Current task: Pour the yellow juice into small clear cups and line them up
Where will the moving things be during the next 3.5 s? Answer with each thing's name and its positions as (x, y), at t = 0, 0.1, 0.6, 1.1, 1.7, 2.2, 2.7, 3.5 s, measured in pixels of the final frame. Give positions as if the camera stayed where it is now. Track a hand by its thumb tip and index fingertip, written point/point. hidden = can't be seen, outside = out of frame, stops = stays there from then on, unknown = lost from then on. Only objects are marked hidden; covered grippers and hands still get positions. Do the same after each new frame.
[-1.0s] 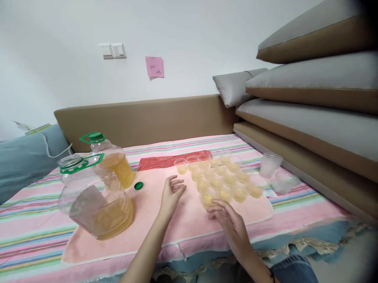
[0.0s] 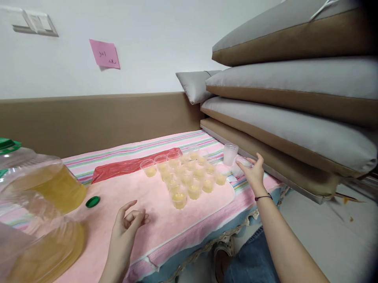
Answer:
small clear plastic cup: (240, 167) (242, 166) (244, 167) (245, 167) (245, 166) (246, 168) (248, 164) (168, 202)
left hand: (146, 209)/(137, 202) (146, 210)/(137, 202) (147, 210)/(137, 203) (148, 211)/(140, 204) (149, 211)/(141, 204) (149, 210)/(141, 203) (149, 210)/(142, 204) (168, 226)/(153, 199)
right hand: (237, 161)/(257, 153) (238, 162)/(259, 152) (238, 164)/(261, 150) (239, 165)/(261, 149) (239, 165)/(261, 150) (240, 170)/(252, 164) (241, 165)/(253, 153) (167, 208)/(176, 168)

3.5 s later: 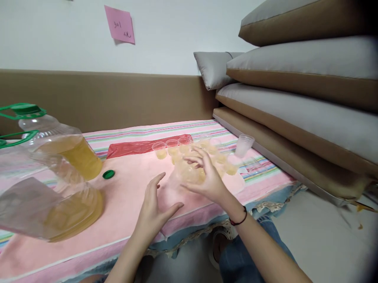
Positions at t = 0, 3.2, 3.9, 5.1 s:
large open juice bottle with pink label: (50, 198) (50, 198) (50, 198) (102, 203)
small clear plastic cup: (180, 181) (165, 193) stops
left hand: (179, 202)/(166, 176) (146, 210)/(127, 189) (26, 238)/outside (17, 235)/(62, 211)

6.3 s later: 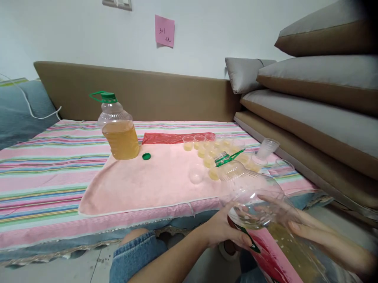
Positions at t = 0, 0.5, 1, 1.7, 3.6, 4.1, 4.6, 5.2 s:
large open juice bottle with pink label: (269, 224) (265, 216) (263, 216) (259, 215) (256, 211) stops
left hand: (255, 254)/(250, 215) (260, 244)/(260, 220) (255, 235)/(258, 219) (250, 229)/(256, 217) (247, 222)/(256, 212) (245, 221)/(257, 213) (243, 220)/(257, 214) (243, 219)/(255, 211)
right hand: (286, 220)/(264, 196) (282, 213)/(272, 185) (279, 202)/(266, 177) (272, 194)/(260, 172) (266, 188)/(253, 169) (271, 189)/(257, 169) (265, 187)/(252, 168) (267, 187)/(254, 167)

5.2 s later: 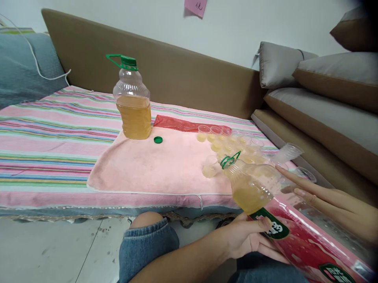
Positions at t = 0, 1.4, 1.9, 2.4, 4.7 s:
large open juice bottle with pink label: (286, 219) (286, 217) (282, 213) (269, 205) (118, 125)
left hand: (273, 225)/(280, 217) (273, 225)/(278, 214) (271, 221)/(271, 209) (255, 226)/(247, 187) (199, 162)/(198, 146)

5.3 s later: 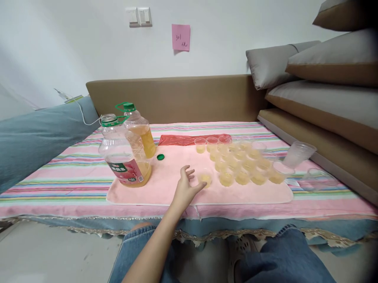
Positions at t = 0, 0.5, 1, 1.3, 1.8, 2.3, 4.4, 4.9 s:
small clear plastic cup: (204, 179) (205, 178) (202, 175) (199, 167) (200, 154) stops
left hand: (205, 182)/(191, 167) (210, 184)/(197, 167) (207, 176)/(196, 164) (203, 166)/(193, 155) (204, 156)/(194, 147) (207, 156)/(196, 146) unknown

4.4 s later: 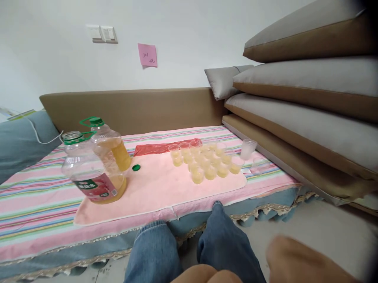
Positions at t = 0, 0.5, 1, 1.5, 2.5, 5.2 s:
large open juice bottle with pink label: (93, 171) (93, 171) (93, 171) (93, 171) (92, 173) (229, 206)
small clear plastic cup: (258, 167) (261, 169) (223, 171) (180, 183) stops

